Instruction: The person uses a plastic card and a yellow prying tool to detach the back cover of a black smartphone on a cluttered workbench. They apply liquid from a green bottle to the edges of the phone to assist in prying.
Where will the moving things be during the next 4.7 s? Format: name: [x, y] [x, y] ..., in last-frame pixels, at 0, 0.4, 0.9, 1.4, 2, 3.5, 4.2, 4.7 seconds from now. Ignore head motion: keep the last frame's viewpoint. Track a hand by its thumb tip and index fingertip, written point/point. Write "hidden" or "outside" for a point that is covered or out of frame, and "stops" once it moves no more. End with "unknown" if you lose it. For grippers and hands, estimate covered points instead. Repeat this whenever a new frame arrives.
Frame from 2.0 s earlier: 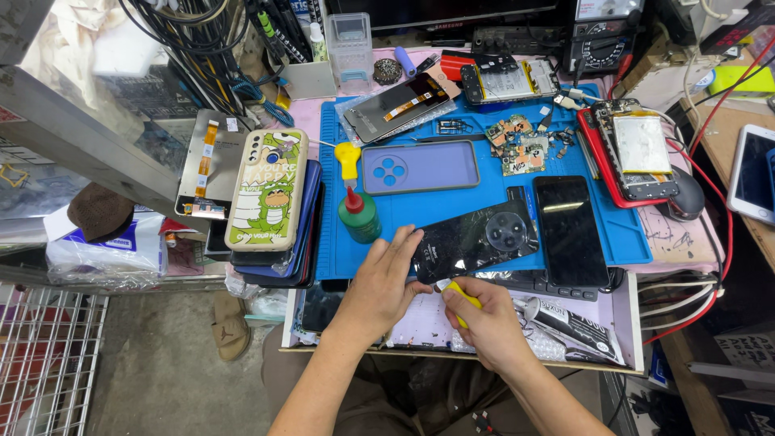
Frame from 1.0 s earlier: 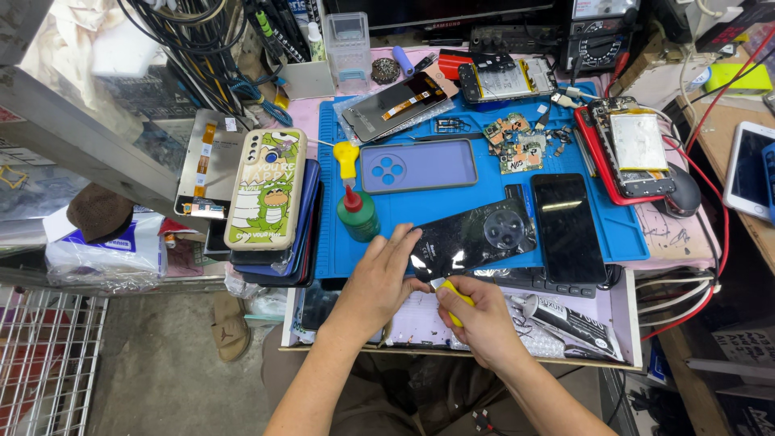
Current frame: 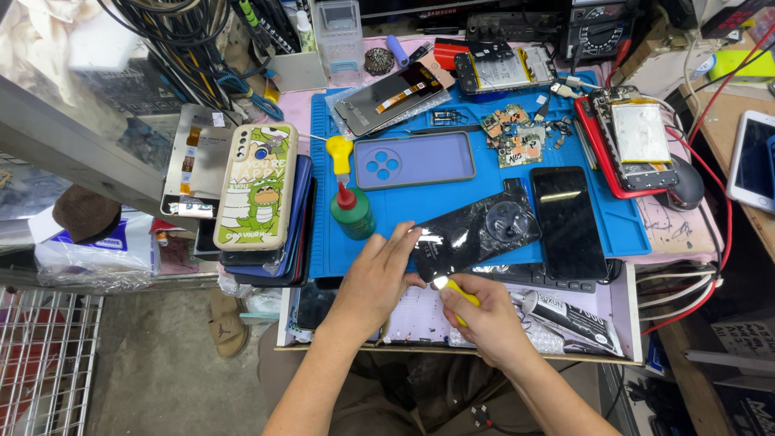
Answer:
yellow prying tool: [459, 292] [459, 291] [458, 289] [457, 290] [455, 288] [462, 289] [457, 286] [477, 290]
green bottle with red nozzle: [354, 213] [354, 213] [361, 216] [375, 264] [372, 256] [355, 202] stops
left hand: [416, 281]/[414, 230] [417, 285]/[414, 233] [386, 234]/[338, 193] [350, 291]/[387, 244] [354, 283]/[381, 238] [421, 284]/[417, 226] [418, 287]/[411, 222] [435, 287]/[425, 208]
right hand: [444, 291]/[436, 298] [444, 289]/[439, 297] [448, 282]/[440, 290] [447, 281]/[438, 289] [446, 279]/[441, 291] [447, 285]/[444, 299] [445, 285]/[441, 297] [461, 295]/[450, 291]

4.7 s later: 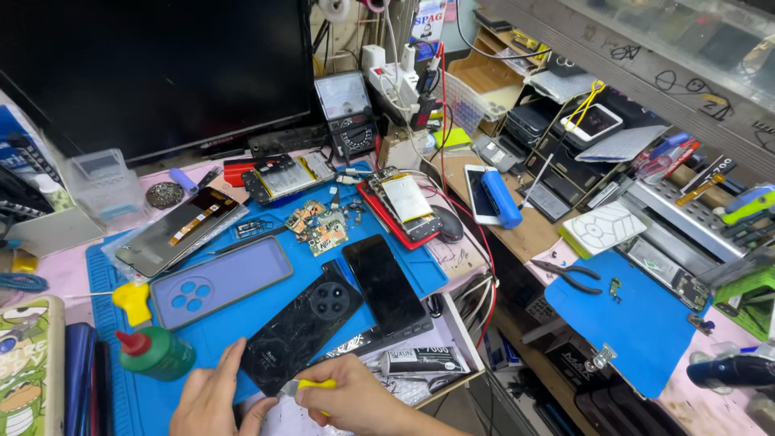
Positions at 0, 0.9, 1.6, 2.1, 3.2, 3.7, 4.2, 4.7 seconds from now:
black smartphone with round camera module: [300, 332] [291, 332] [293, 334] [289, 334] [295, 337] [288, 336] [278, 339] [280, 338]
yellow prying tool: [314, 386] [303, 390] [304, 391] [305, 389] [303, 399] [309, 399] [313, 397] [308, 406]
left hand: [276, 403]/[240, 330] [259, 405]/[227, 349] [260, 407]/[230, 348] [260, 408]/[231, 350] [260, 407]/[233, 348] [269, 408]/[234, 364] [262, 405]/[243, 363] [265, 397]/[243, 362]
right hand: [298, 399]/[289, 400] [286, 394]/[286, 409] [288, 394]/[288, 408] [291, 393]/[288, 405] [287, 400]/[287, 415] [295, 401]/[291, 411] [297, 404]/[300, 417] [293, 407]/[285, 421]

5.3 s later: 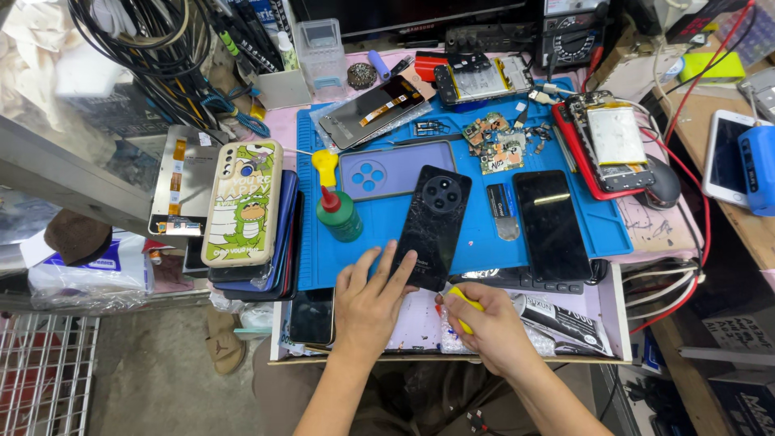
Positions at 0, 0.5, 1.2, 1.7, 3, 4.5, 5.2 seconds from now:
black smartphone with round camera module: [431, 229] [432, 221] [444, 221] [444, 221] [444, 221] [444, 217] [445, 213]
yellow prying tool: [460, 299] [455, 299] [475, 291] [474, 290] [475, 291] [484, 287] [477, 291]
green bottle with red nozzle: [339, 217] [339, 217] [373, 238] [408, 270] [419, 268] [342, 238] [342, 238]
left hand: [416, 288]/[410, 253] [417, 281]/[411, 249] [383, 259]/[356, 218] [393, 294]/[424, 254] [411, 295]/[437, 259] [433, 217]/[415, 206] [417, 203]/[448, 186]
right hand: [448, 298]/[440, 305] [445, 296]/[433, 302] [468, 286]/[459, 295] [465, 290]/[457, 294] [464, 290]/[455, 290] [476, 287]/[464, 287] [458, 295]/[452, 297]

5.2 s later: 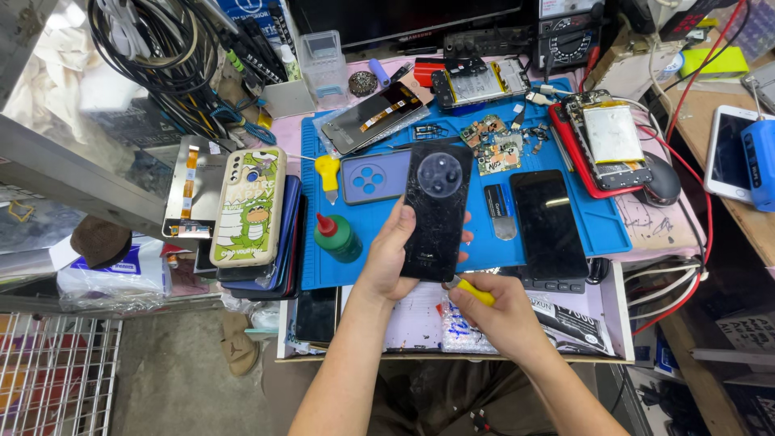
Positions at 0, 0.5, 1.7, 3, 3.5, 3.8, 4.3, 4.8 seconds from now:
black smartphone with round camera module: [435, 213] [446, 222] [455, 228] [438, 215] [430, 209] stops
yellow prying tool: [471, 289] [469, 298] [462, 305] [453, 299] [449, 294] [451, 295] [466, 293] [472, 293]
left hand: [407, 203]/[438, 187] [417, 211]/[449, 194] [430, 220]/[457, 196] [416, 210]/[440, 188] [407, 207]/[430, 184] stops
right hand: [452, 293]/[447, 296] [447, 302]/[447, 310] [443, 311]/[441, 315] [436, 300]/[429, 301] [431, 294]/[424, 296] [433, 294]/[427, 296] [446, 297]/[443, 301] [452, 292]/[452, 299]

